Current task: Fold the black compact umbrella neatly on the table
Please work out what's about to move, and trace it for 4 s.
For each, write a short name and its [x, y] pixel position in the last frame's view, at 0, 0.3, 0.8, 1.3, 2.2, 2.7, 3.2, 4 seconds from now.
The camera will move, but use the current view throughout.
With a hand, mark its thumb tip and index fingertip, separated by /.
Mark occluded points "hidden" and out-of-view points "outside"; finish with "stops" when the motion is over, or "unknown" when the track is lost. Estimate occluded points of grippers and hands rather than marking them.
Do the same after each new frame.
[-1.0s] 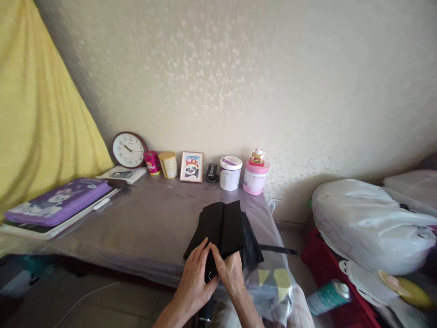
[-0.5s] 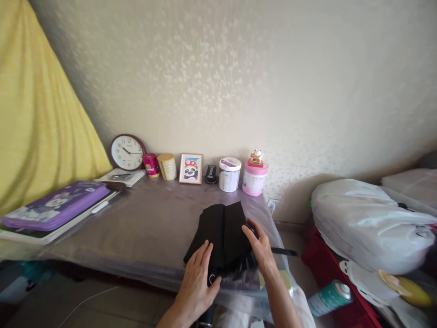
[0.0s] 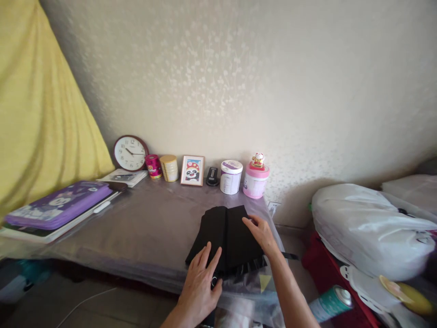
left hand: [213, 280]/[220, 249] [212, 280]/[222, 250] [213, 280]/[222, 250] [214, 281]/[221, 255] [215, 279]/[215, 251] [215, 280]/[216, 252] [209, 279]/[209, 257] [211, 228]/[213, 219]
right hand: [245, 218]/[244, 218] [245, 212]/[244, 216] [230, 210]/[228, 210] [209, 213]/[211, 207] [203, 229]/[196, 228] [214, 216]/[209, 213] [202, 243]/[197, 245] [193, 278]/[190, 277]

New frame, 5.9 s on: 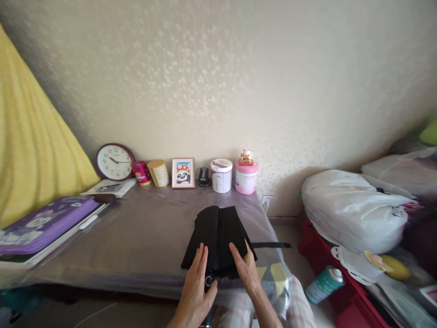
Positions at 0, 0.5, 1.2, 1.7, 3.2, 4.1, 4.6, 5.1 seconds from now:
left hand: [209, 278]/[207, 248] [209, 281]/[206, 248] [204, 279]/[204, 262] [219, 252]/[224, 243] [211, 246]/[213, 235] [211, 280]/[207, 243] [207, 281]/[207, 245] [207, 280]/[207, 245]
right hand: [232, 243]/[235, 232] [215, 231]/[211, 228] [203, 254]/[199, 244] [202, 274]/[196, 258] [200, 287]/[194, 295] [248, 241]/[246, 235] [247, 241]/[249, 231] [242, 252]/[244, 235]

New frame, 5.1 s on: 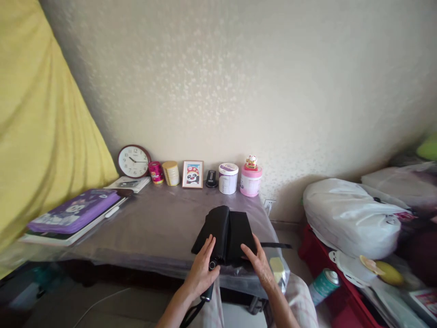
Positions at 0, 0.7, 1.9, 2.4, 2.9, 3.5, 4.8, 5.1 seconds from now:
left hand: [214, 266]/[215, 237] [214, 268]/[212, 239] [227, 226]/[235, 225] [224, 214]/[230, 211] [216, 216]/[220, 211] [216, 237]/[219, 227] [217, 262]/[213, 234] [218, 262]/[213, 234]
right hand: [245, 243]/[247, 230] [221, 234]/[222, 222] [213, 256]/[204, 249] unknown

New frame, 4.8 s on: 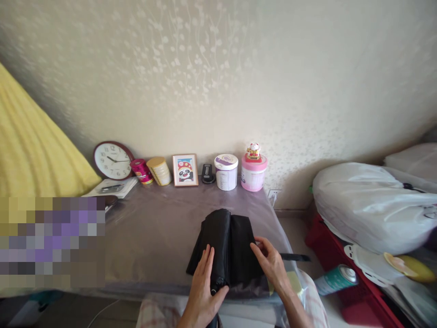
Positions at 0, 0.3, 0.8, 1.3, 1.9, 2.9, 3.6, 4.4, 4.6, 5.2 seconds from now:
left hand: [220, 283]/[212, 249] [221, 283]/[212, 249] [215, 286]/[213, 248] [221, 283]/[216, 249] [223, 287]/[220, 263] [228, 232]/[236, 231] [233, 230]/[238, 226] [222, 254]/[229, 243] [227, 271]/[228, 246] [225, 272]/[226, 246]
right hand: [253, 244]/[253, 241] [245, 257]/[249, 240] [248, 256]/[249, 243] [219, 252]/[217, 237] [210, 258]/[205, 245] [208, 274]/[202, 276] [206, 275]/[202, 276] [227, 268]/[222, 275] [245, 240]/[238, 236] [240, 284]/[232, 281]

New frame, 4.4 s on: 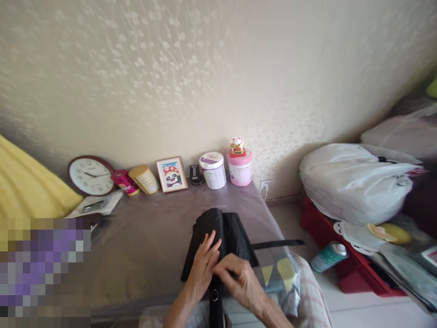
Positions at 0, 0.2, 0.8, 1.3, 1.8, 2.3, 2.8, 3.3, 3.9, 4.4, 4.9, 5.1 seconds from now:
left hand: [215, 253]/[222, 241] [222, 269]/[220, 245] [220, 271]/[218, 245] [219, 272]/[218, 245] [219, 271]/[218, 245] [219, 271]/[217, 245] [216, 269]/[214, 246] [211, 274]/[206, 249] [210, 281]/[209, 272] [186, 276]/[186, 266] [221, 239]/[228, 232] [219, 232]/[227, 228]
right hand: [219, 268]/[215, 276] [236, 235]/[229, 233] [236, 280]/[228, 278] [251, 242]/[248, 235] [245, 239]/[246, 237] [244, 233]/[242, 235] [233, 230]/[231, 223] [203, 234]/[204, 222] [197, 242]/[191, 237] [194, 267]/[187, 269] [191, 285]/[186, 286] [195, 284]/[190, 289]

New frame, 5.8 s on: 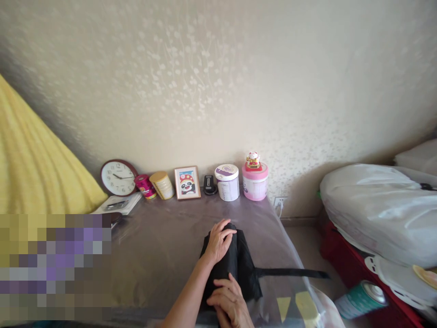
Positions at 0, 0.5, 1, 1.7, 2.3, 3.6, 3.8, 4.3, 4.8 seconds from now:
black compact umbrella: [227, 266] [227, 268] [224, 270] [223, 266] [224, 266] [239, 278] [243, 280] [241, 261] [246, 262]
left hand: [231, 232]/[237, 232] [218, 229]/[220, 221] [221, 276]/[224, 260] [227, 312]/[215, 276] [229, 325]/[219, 276] outside outside [251, 325]/[239, 296] outside/[268, 325]
right hand: [216, 303]/[207, 304] [219, 303]/[207, 305] [221, 320]/[209, 322] [226, 257]/[231, 245] [228, 252]/[232, 241] [245, 244]/[241, 241] [245, 248]/[242, 241] [238, 245]/[245, 231] [249, 236]/[245, 230]

